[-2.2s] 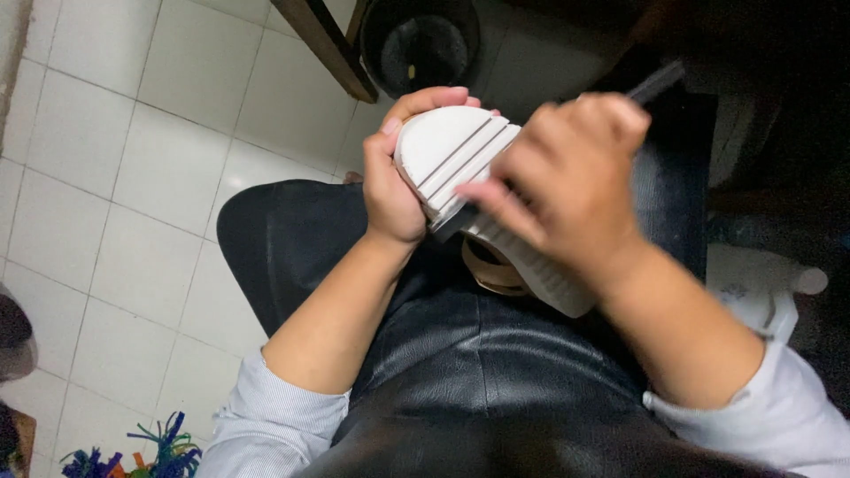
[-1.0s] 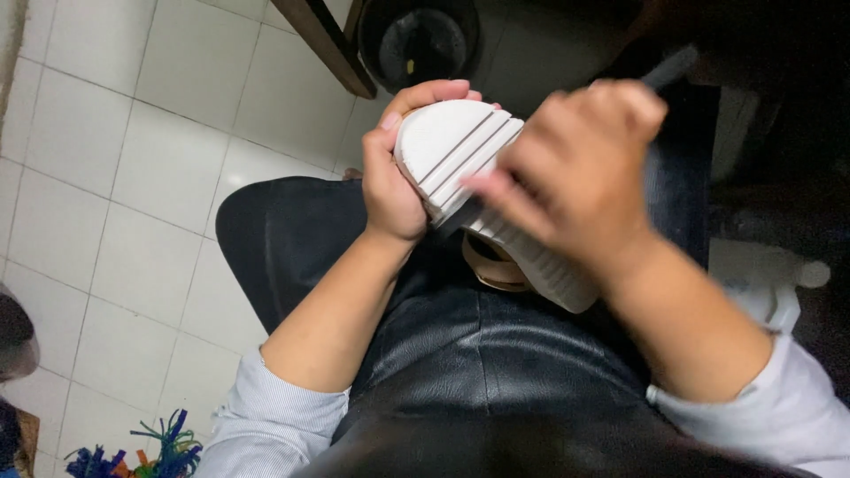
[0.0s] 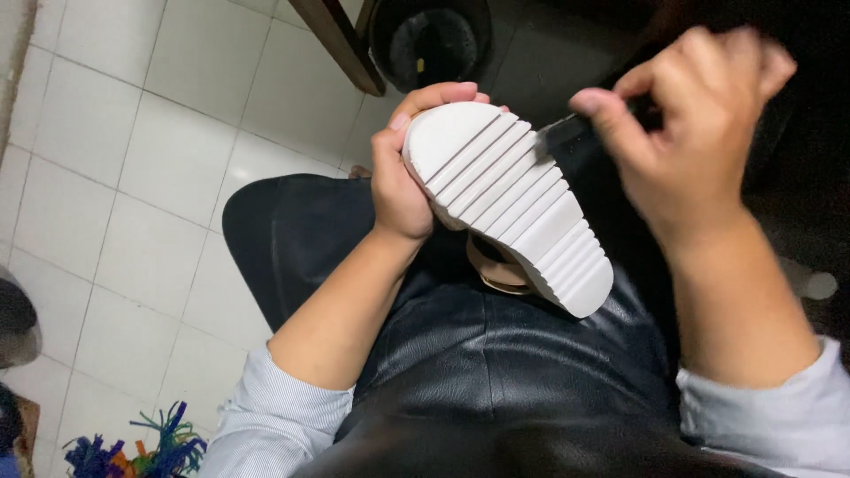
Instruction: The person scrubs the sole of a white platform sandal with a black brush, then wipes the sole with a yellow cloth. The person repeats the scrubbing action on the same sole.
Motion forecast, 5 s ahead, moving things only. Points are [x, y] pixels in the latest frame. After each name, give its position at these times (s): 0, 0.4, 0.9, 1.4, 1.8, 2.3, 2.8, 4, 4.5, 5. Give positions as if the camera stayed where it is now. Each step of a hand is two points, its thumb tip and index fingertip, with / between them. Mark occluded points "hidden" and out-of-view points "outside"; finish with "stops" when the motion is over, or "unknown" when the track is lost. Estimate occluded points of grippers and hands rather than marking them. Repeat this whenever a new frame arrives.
black brush: [661, 97] [662, 94] [616, 132] [581, 146] [562, 154] [608, 116] [665, 91] [654, 95] [668, 86] [616, 127]
right hand: [574, 93]/[626, 101] [578, 87]/[631, 99] [512, 152]/[556, 147] [466, 192]/[522, 176] [456, 202]/[516, 183] [524, 132]/[552, 127] [583, 84]/[630, 94] [568, 98]/[615, 99] [592, 81]/[644, 95] [512, 148]/[553, 141]

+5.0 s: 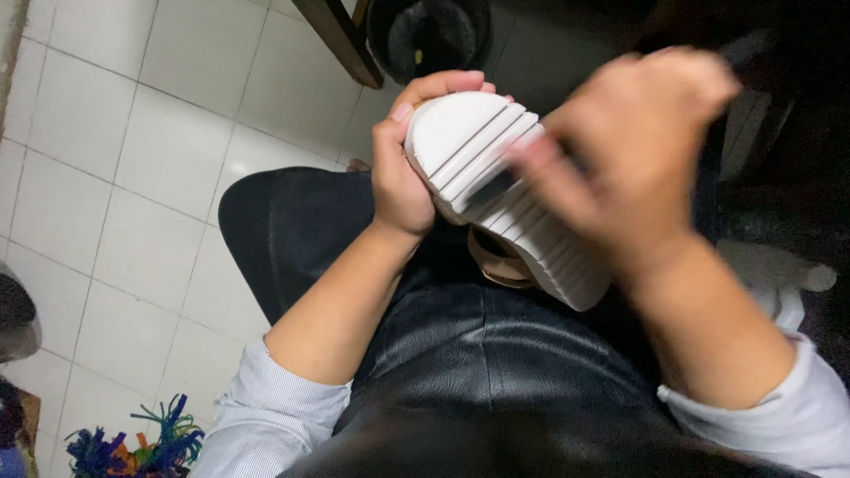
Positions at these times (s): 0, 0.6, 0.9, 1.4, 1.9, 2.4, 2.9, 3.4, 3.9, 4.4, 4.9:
black brush: [616, 122] [630, 94] [574, 136] [621, 104] [679, 73] [650, 94] [596, 137] [588, 132] [654, 88] [679, 86] [639, 113]
right hand: [510, 143]/[551, 136] [537, 104]/[586, 103] [467, 181]/[520, 162] [529, 115]/[569, 112] [593, 66]/[641, 80] [571, 87]/[621, 97] [483, 182]/[534, 157] [488, 176]/[530, 148] [562, 89]/[617, 91] [591, 69]/[645, 82] [542, 126]/[579, 127]

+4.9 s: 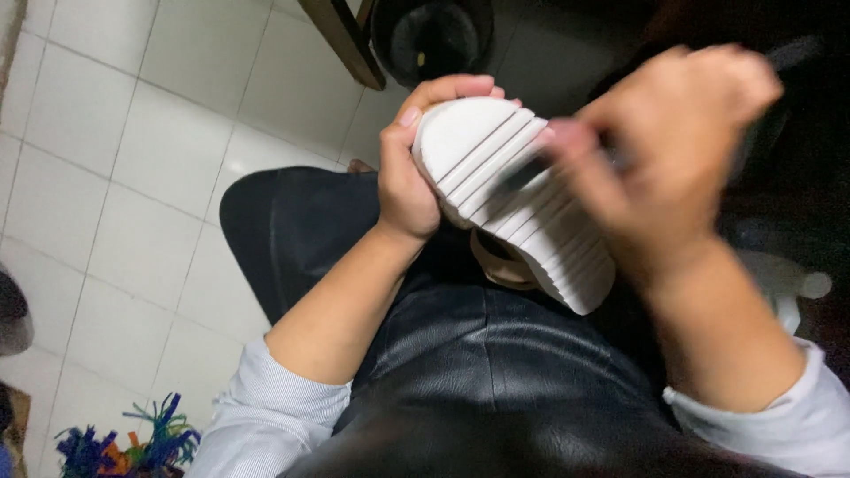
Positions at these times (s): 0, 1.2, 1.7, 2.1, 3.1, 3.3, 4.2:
black brush: [648, 119] [693, 82] [632, 132] [602, 146] [649, 102] [646, 122] [625, 111]
right hand: [551, 130]/[587, 132] [626, 60]/[667, 81] [522, 164]/[568, 149] [510, 167]/[556, 153] [557, 115]/[600, 114] [549, 133]/[582, 133] [530, 132]/[564, 127]

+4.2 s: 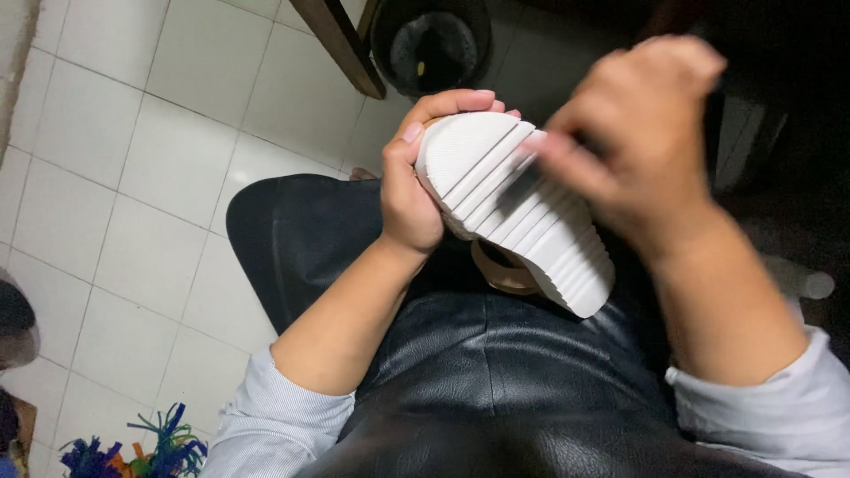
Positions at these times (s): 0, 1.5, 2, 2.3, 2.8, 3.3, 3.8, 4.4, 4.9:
white-soled platform sandal: [515, 214] [509, 209] [509, 212] [510, 210] [510, 210] [510, 211] [509, 211] [514, 202] [521, 194]
black brush: [614, 122] [579, 156] [597, 124] [591, 141] [604, 128] [660, 98] [675, 89] [611, 134] [659, 114]
left hand: [419, 130]/[484, 104] [415, 120]/[483, 99] [411, 126]/[480, 104] [415, 126]/[484, 102] [411, 128]/[475, 102] [411, 128]/[475, 100] [412, 123]/[482, 101] [418, 116]/[482, 90] [423, 100]/[486, 75]
right hand: [522, 144]/[556, 138] [470, 203]/[520, 185] [513, 158]/[547, 142] [484, 194]/[537, 168] [515, 157]/[548, 141] [573, 103]/[618, 104] [584, 98]/[630, 105] [494, 188]/[547, 168] [526, 161]/[583, 155]

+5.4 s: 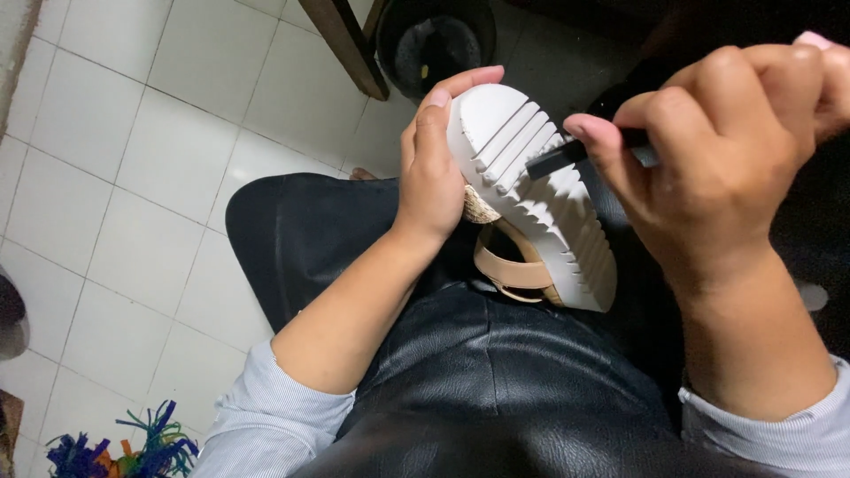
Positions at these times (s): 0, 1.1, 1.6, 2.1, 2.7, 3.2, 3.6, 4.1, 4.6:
white-soled platform sandal: [529, 202] [529, 211] [525, 190] [620, 167] [742, 128] [818, 121] outside outside outside
left hand: [437, 97]/[498, 79] [426, 121]/[489, 77] [437, 123]/[482, 50] outside outside outside outside unknown
right hand: [571, 110]/[632, 129] [617, 82]/[663, 100] [574, 129]/[586, 106] outside outside outside unknown

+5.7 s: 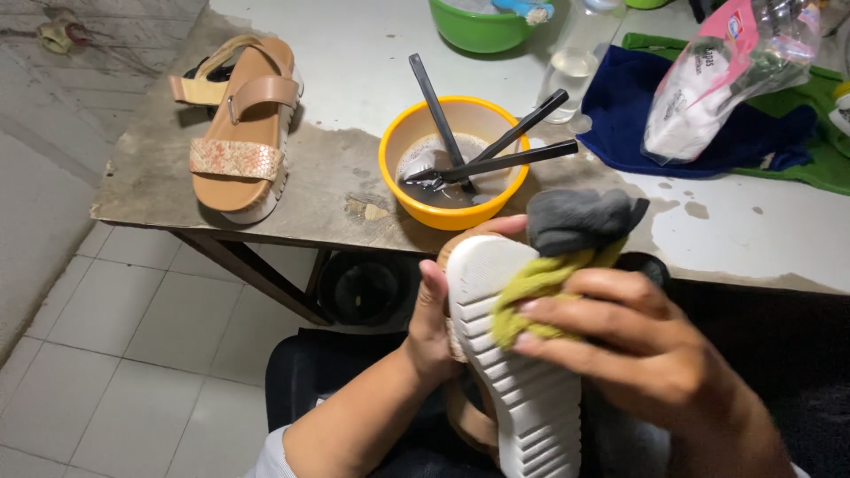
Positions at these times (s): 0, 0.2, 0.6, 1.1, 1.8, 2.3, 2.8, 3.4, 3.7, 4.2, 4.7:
white-soled platform sandal: [515, 361] [504, 353] [495, 343] [488, 342] [492, 347] [488, 352] [490, 348] [485, 340] [488, 341] [487, 340] [483, 349]
yellow and gray cloth: [560, 272] [602, 296] [538, 262] [525, 231] [526, 266] [524, 289] [536, 294] [547, 304] [565, 312] [537, 289] [550, 260]
left hand: [422, 269]/[521, 228] [401, 241]/[496, 207] [388, 245]/[479, 203] [382, 242]/[471, 196] [416, 253]/[485, 218] [427, 274]/[492, 214] [419, 275]/[485, 211] [416, 285]/[479, 208] [424, 273]/[485, 205] [455, 274]/[500, 207] [459, 266]/[509, 207]
right hand: [563, 359]/[523, 336] [610, 313]/[570, 289] [534, 340]/[492, 319] [472, 304]/[435, 274] [478, 294]/[441, 271] [495, 263]/[469, 236] [510, 248]/[491, 221] [539, 257]/[519, 234] [549, 258]/[528, 249] [517, 247]/[491, 224] [504, 313]/[487, 299]

